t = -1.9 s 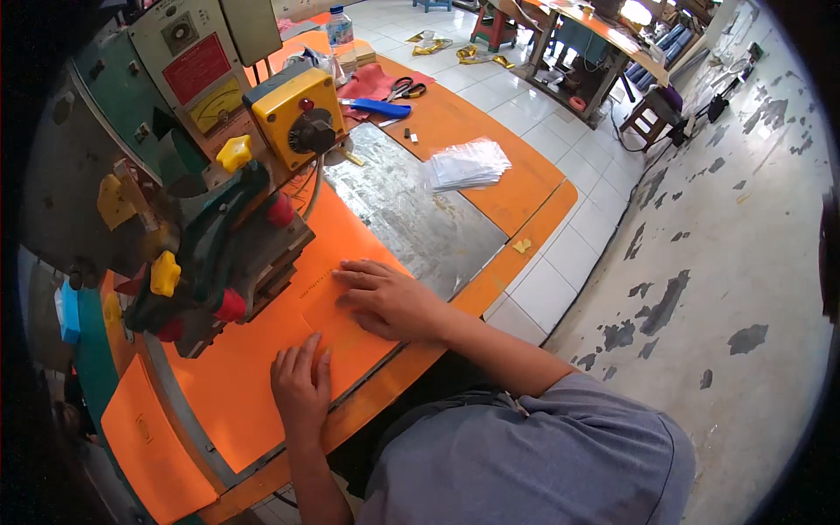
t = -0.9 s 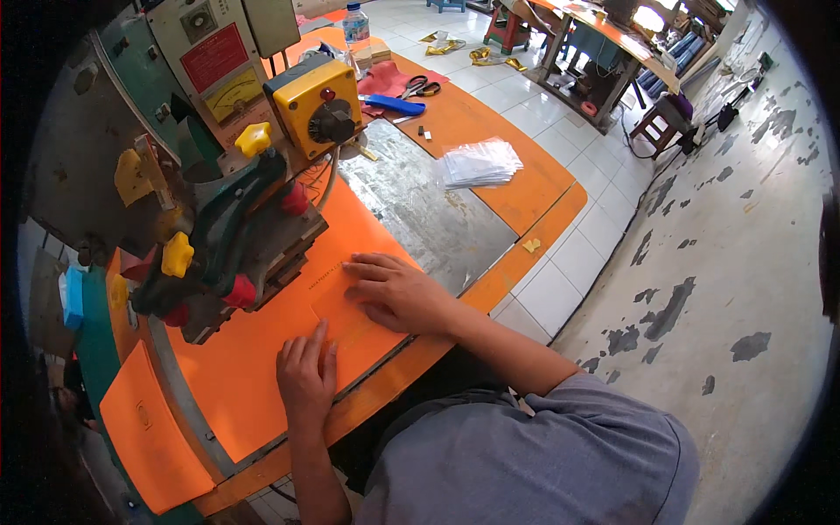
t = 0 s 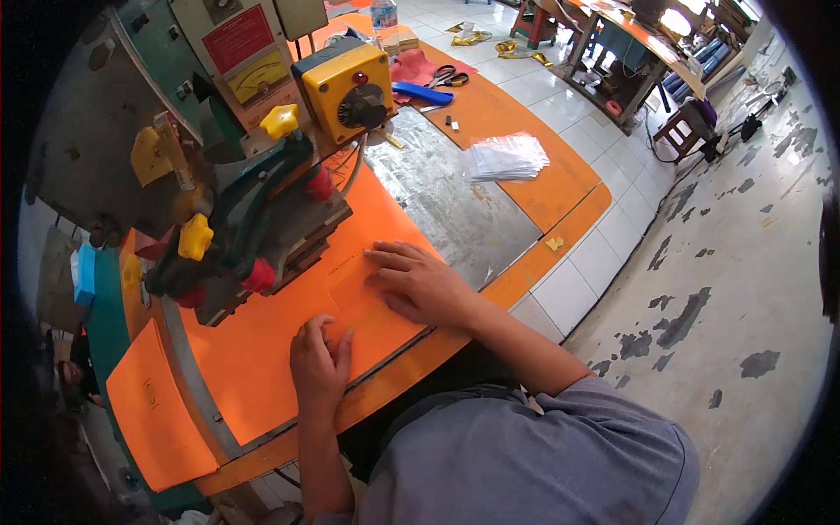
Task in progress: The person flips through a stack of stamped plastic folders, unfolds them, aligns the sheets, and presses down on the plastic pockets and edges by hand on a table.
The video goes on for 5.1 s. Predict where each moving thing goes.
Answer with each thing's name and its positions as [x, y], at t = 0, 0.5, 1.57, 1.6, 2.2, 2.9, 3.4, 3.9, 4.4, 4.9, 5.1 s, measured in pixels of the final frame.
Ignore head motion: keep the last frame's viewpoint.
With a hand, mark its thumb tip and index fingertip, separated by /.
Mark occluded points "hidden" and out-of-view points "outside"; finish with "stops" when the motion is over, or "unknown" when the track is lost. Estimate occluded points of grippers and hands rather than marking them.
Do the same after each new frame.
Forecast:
orange stamped plastic folder: [304, 295] [304, 295] [304, 295] [304, 295] [304, 295] [311, 308] [304, 317] [314, 312] [316, 305] stops
left hand: [347, 332]/[334, 322] [355, 329]/[341, 308] [361, 335]/[337, 306] stops
right hand: [389, 297]/[377, 283] [385, 315]/[371, 288] [378, 299]/[370, 265] [379, 295]/[374, 262] [398, 266]/[395, 231] [429, 186]/[419, 174] [390, 265]/[379, 205] [431, 229]/[424, 196] [541, 141]/[545, 134] [535, 144]/[539, 131] [528, 149]/[532, 133]

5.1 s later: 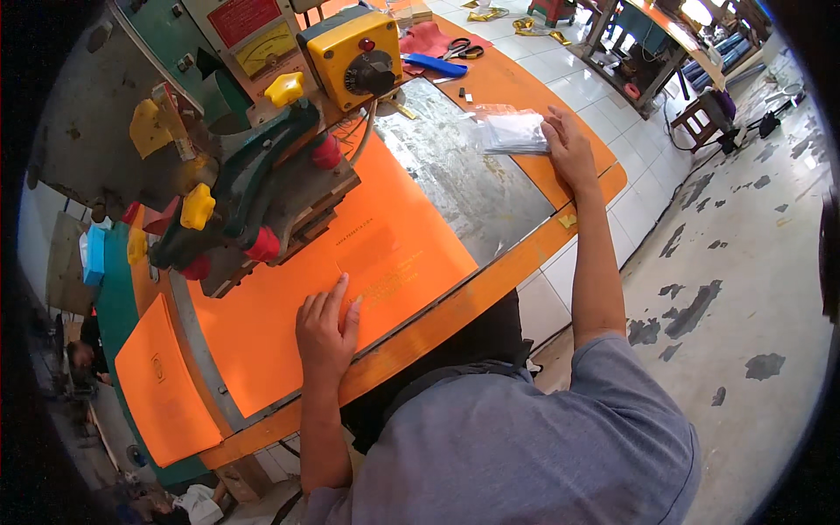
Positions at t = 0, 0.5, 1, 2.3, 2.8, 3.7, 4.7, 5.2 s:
right hand: [545, 125]/[550, 109] [543, 128]/[552, 110] [541, 129]/[550, 112] [542, 128]/[551, 111] [541, 128]/[551, 111] [547, 125]/[555, 110] [558, 120]/[562, 106] [453, 174]/[445, 160]

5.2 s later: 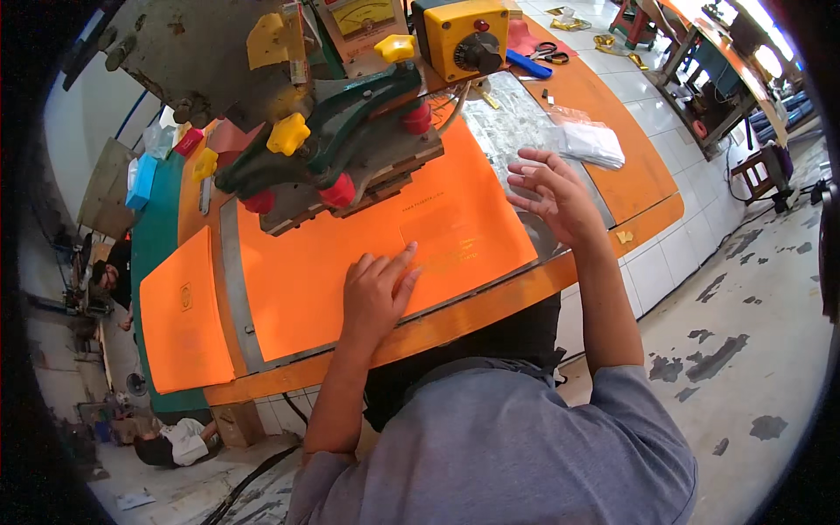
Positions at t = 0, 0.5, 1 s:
orange stamped plastic folder: [378, 239] [384, 235] [424, 238]
clear plastic pocket: [430, 228] [438, 229] [485, 237]
left hand: [415, 273]/[411, 245] [405, 274]/[403, 259] [400, 274]/[400, 269]
right hand: [528, 168]/[521, 154] [502, 198]/[497, 168] [547, 183]/[540, 168]

